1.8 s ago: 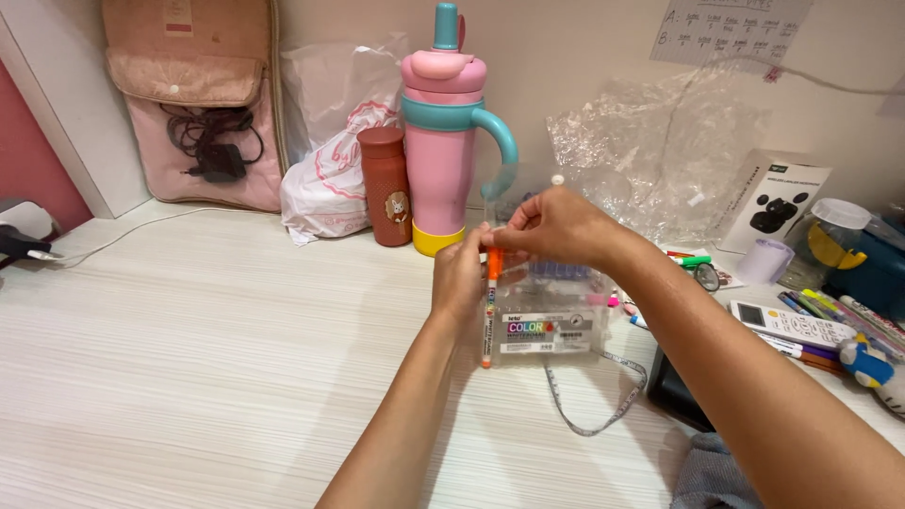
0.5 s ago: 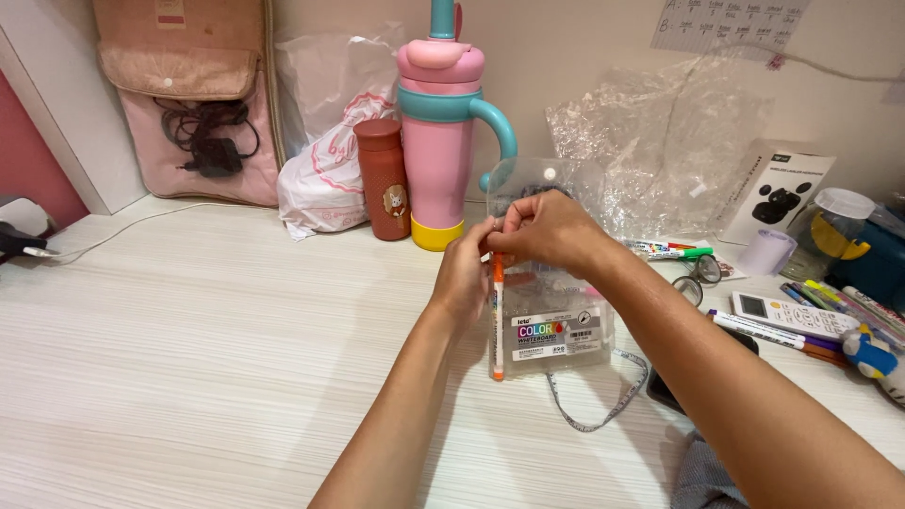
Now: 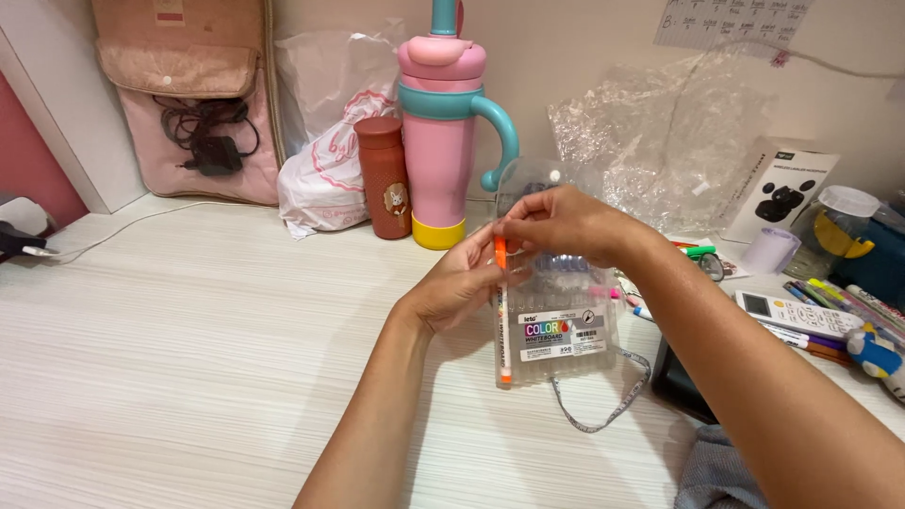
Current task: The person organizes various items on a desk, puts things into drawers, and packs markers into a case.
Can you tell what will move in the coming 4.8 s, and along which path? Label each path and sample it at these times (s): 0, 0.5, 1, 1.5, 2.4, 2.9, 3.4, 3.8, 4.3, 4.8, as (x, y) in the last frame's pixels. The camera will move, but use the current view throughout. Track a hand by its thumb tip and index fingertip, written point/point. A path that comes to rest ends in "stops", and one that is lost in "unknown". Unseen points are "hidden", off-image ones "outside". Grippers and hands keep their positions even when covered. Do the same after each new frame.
clear plastic marker case: (556, 294) (555, 291) (510, 282) (476, 288) (515, 280) (542, 291) (536, 291) (539, 290) (543, 294) (546, 293)
orange-capped marker: (503, 310) (500, 307) (459, 306) (423, 312) (460, 299) (478, 303) (478, 305) (477, 307) (482, 315) (486, 300)
pink-capped marker: (594, 291) (594, 291) (594, 291) (586, 304) (547, 167) (484, 245) (474, 296) (474, 312) (485, 318) (489, 313)
left hand: (513, 272)/(522, 215) (515, 263)/(520, 214) (469, 239)/(473, 230) (421, 225)/(439, 231) (453, 208)/(479, 219) (476, 208)/(505, 221) (477, 209)/(503, 221) (474, 211)/(498, 221) (476, 218)/(506, 225) (476, 220)/(505, 218)
right hand: (500, 228)/(505, 238) (509, 234)/(513, 235) (653, 244)/(650, 247) (598, 319)/(589, 301) (573, 123)/(565, 125) (478, 189)/(491, 181) (476, 226)/(498, 227) (481, 238)/(493, 245) (479, 246)/(492, 251) (494, 226)/(499, 232)

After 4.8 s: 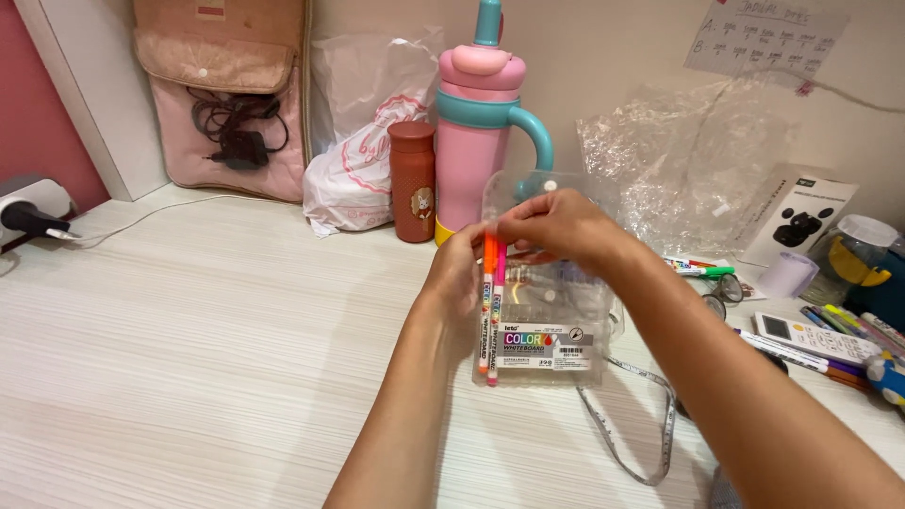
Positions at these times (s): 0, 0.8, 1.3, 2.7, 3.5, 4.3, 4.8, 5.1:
clear plastic marker case: (546, 297) (547, 302) (548, 302) (550, 287) (526, 291) (557, 300) stops
orange-capped marker: (486, 301) (491, 300) (492, 311) (491, 304) (469, 315) (504, 324) stops
pink-capped marker: (496, 311) (501, 316) (502, 319) (500, 298) (479, 310) (515, 324) stops
blue-capped marker: (702, 353) (702, 353) (702, 353) (702, 353) (710, 165) (498, 226) (557, 192) (547, 235)
left hand: (481, 221)/(509, 220) (484, 228)/(507, 233) (482, 229)/(503, 232) (497, 209)/(522, 221) (475, 220)/(486, 219) (503, 219)/(525, 232) (510, 230)/(533, 227) (509, 237)/(535, 229)
right hand: (500, 227)/(504, 233) (493, 227)/(495, 230) (488, 232)/(491, 244) (644, 324)/(646, 314) (738, 127)/(759, 125) (501, 207)/(505, 186) (562, 145)/(568, 112) (544, 188)/(550, 163)

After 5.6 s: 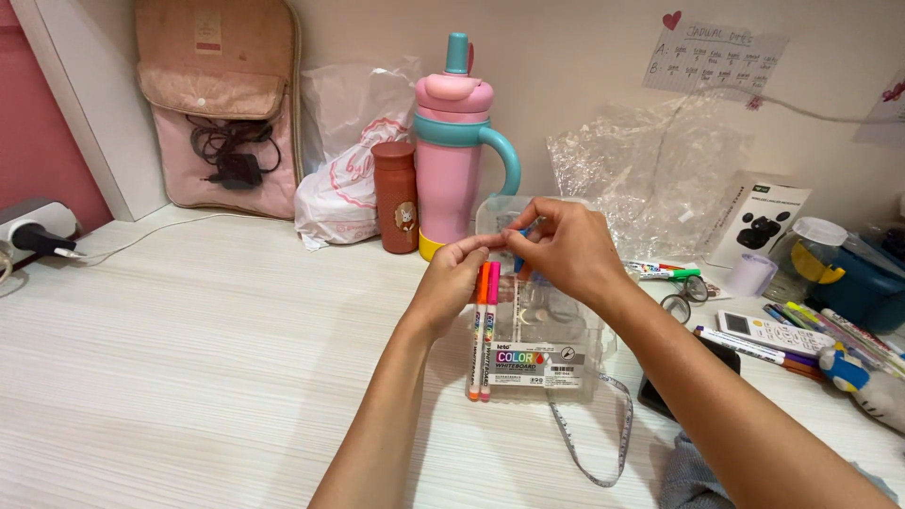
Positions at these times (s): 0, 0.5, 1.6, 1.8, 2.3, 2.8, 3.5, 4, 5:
clear plastic marker case: (534, 311) (537, 311) (532, 263) (570, 252) (579, 258) (541, 265) (501, 317) stops
orange-capped marker: (478, 329) (480, 328) (478, 288) (517, 271) (531, 277) (484, 289) (429, 337) (440, 333) (446, 338)
pink-capped marker: (489, 329) (490, 328) (488, 286) (528, 270) (541, 276) (493, 287) (442, 336) (451, 332) (458, 336)
blue-capped marker: (516, 304) (501, 323) (502, 281) (543, 265) (556, 273) (508, 285) (456, 335) (463, 334) (470, 335)
light green-capped marker: (665, 274) (665, 274) (665, 274) (665, 274) (668, 282) (769, 139) (539, 236) (486, 323) (480, 378)
left hand: (485, 247)/(508, 243) (485, 244)/(507, 240) (496, 198)/(498, 188) (541, 182)/(545, 175) (568, 200)/(567, 189) (511, 200)/(512, 187) (471, 246)/(481, 227) (464, 238)/(483, 226) (475, 250)/(478, 232)
right hand: (509, 238)/(516, 236) (497, 262)/(500, 260) (678, 262)/(679, 260) (663, 276)/(661, 270) (665, 296)/(656, 292) (708, 177)/(701, 167) (514, 205)/(520, 202) (495, 227)/(476, 244) (480, 279)/(492, 277)

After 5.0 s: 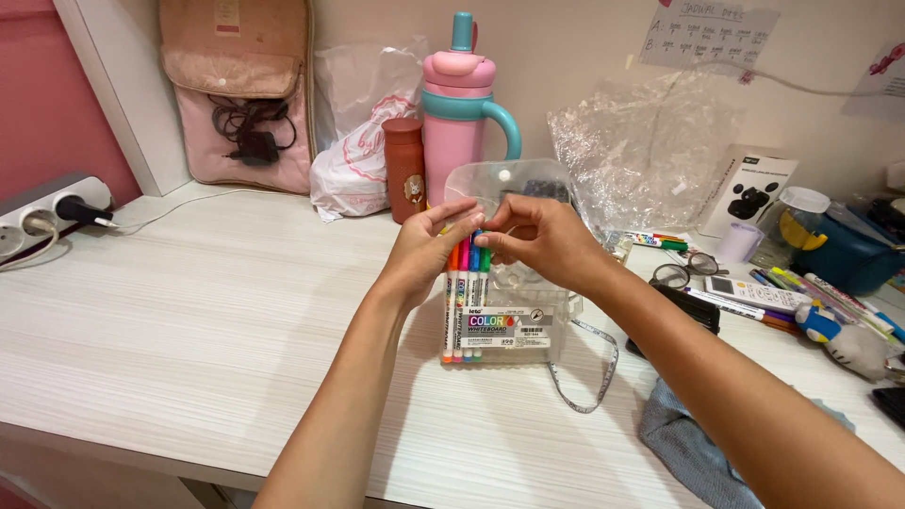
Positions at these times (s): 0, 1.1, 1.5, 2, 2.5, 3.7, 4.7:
clear plastic marker case: (505, 283) (599, 208) (591, 211) (564, 224) (553, 226) (559, 252) (566, 247)
orange-capped marker: (450, 300) (554, 238) (548, 239) (519, 250) (492, 248) (483, 278) (494, 274)
pink-capped marker: (461, 298) (562, 233) (556, 235) (528, 250) (503, 248) (497, 276) (507, 273)
blue-capped marker: (472, 296) (571, 229) (565, 232) (537, 246) (514, 247) (512, 274) (520, 270)
light green-capped marker: (482, 297) (593, 221) (585, 224) (561, 236) (540, 243) (534, 274) (545, 269)
dark green-capped marker: (658, 243) (658, 243) (661, 253) (741, 176) (667, 86) (566, 233) (577, 272)
left hand: (476, 218)/(478, 203) (575, 164)/(566, 149) (569, 168)/(557, 149) (547, 173)/(536, 154) (534, 168)/(526, 136) (523, 180)/(527, 151) (529, 173)/(533, 151)
right hand: (481, 242)/(492, 241) (672, 253)/(669, 242) (671, 271)/(669, 261) (762, 184)/(763, 176) (670, 56)/(664, 55) (540, 173)/(541, 174) (565, 189)/(552, 184)

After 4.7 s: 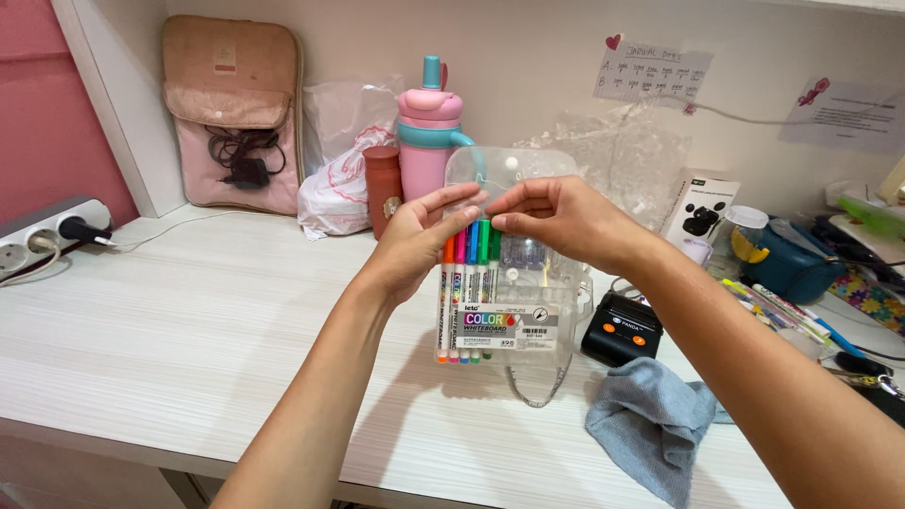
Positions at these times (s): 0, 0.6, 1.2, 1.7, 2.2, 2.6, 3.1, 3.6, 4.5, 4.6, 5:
clear plastic marker case: (506, 271) (514, 258) (544, 256) (531, 250) (507, 227) (490, 247) (508, 269) (512, 281) (516, 268) (522, 254) (554, 242)
orange-capped marker: (445, 296) (467, 283) (499, 276) (486, 274) (452, 254) (431, 263) (436, 283) (442, 295) (459, 297) (472, 283) (514, 265)
pink-capped marker: (457, 294) (477, 281) (508, 274) (495, 271) (463, 253) (442, 263) (447, 284) (455, 296) (469, 295) (483, 281) (523, 264)
blue-capped marker: (468, 291) (487, 279) (517, 271) (504, 267) (475, 249) (455, 262) (462, 282) (467, 295) (480, 291) (492, 277) (531, 262)
light green-capped marker: (479, 290) (497, 277) (525, 271) (512, 267) (486, 248) (467, 263) (473, 283) (479, 296) (490, 291) (502, 275) (540, 261)
dark green-capped marker: (491, 290) (506, 277) (533, 272) (520, 267) (495, 248) (477, 265) (485, 286) (490, 298) (500, 290) (511, 274) (548, 260)
yellow-capped marker: (625, 256) (625, 256) (622, 281) (619, 270) (684, 113) (580, 119) (550, 179) (513, 262) (515, 287) (527, 270) (563, 254)
left hand: (471, 210)/(479, 191) (491, 206)/(489, 188) (521, 210)/(523, 199) (505, 202)/(505, 191) (483, 164)/(481, 152) (475, 178)/(479, 160) (486, 194)/(494, 178) (491, 210)/(496, 192) (485, 211)/(488, 198) (493, 204)/(492, 187) (532, 197)/(530, 182)
right hand: (500, 223)/(491, 219) (632, 193)/(622, 189) (632, 291)/(624, 280) (642, 274)/(644, 270) (720, 111)/(710, 110) (597, 106)/(595, 85) (577, 133)/(556, 121) (529, 226)/(498, 205) (625, 194)/(610, 194) (652, 229)/(651, 231) (628, 299)/(611, 295)

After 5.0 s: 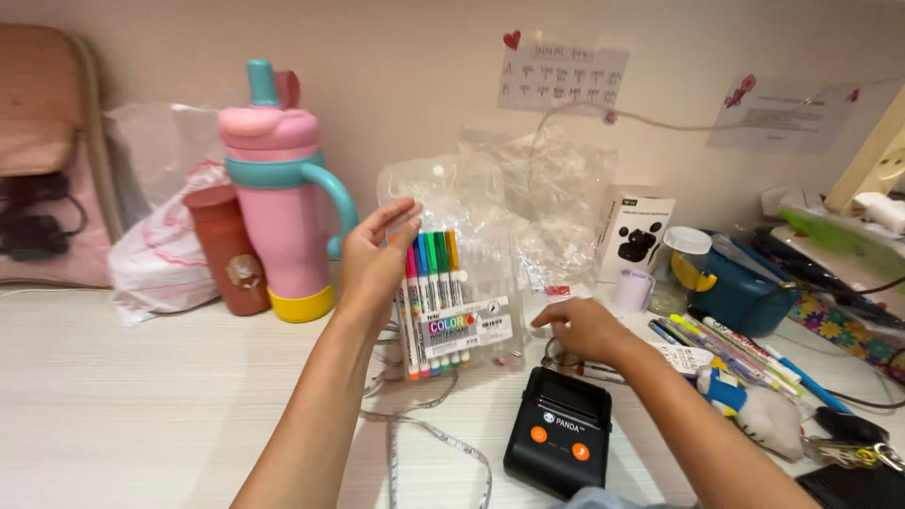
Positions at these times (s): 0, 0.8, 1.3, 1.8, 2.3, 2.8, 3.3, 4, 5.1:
clear plastic marker case: (452, 276) (467, 274) (459, 283) (426, 332) (399, 367) (385, 371) (386, 375) (392, 378) (498, 284)
orange-capped marker: (406, 311) (419, 305) (408, 313) (361, 364) (329, 411) (314, 414) (315, 417) (321, 417) (446, 323)
pink-capped marker: (417, 308) (430, 302) (420, 309) (372, 360) (343, 407) (327, 410) (328, 412) (334, 413) (457, 317)
blue-capped marker: (427, 304) (439, 297) (430, 305) (386, 356) (356, 403) (342, 404) (341, 407) (349, 408) (469, 307)
light green-capped marker: (438, 301) (449, 296) (440, 304) (398, 353) (370, 400) (355, 402) (354, 405) (362, 407) (479, 305)
dark green-capped marker: (448, 298) (458, 293) (448, 303) (409, 354) (381, 398) (368, 400) (366, 404) (374, 407) (490, 303)
yellow-capped marker: (458, 296) (467, 291) (458, 301) (421, 353) (394, 397) (380, 398) (379, 402) (387, 406) (501, 301)
red-capped marker: (549, 290) (537, 287) (540, 291) (562, 222) (300, 357) (225, 482) (242, 463) outside (547, 326)
left hand: (417, 223)/(416, 203) (433, 222)/(431, 202) (428, 226)/(426, 206) (389, 267)/(396, 242) (351, 311)/(361, 279) (339, 307)/(349, 278) (336, 308)/(349, 285) (348, 310)/(359, 290) (463, 229)/(457, 195)
right hand: (555, 324)/(537, 320) (539, 310)/(541, 294) (563, 298)/(560, 295) (601, 172)/(596, 162) (419, 240)/(419, 238) (392, 299)/(391, 305) (391, 304)/(389, 311) (393, 342)/(396, 333) (641, 373)/(646, 367)

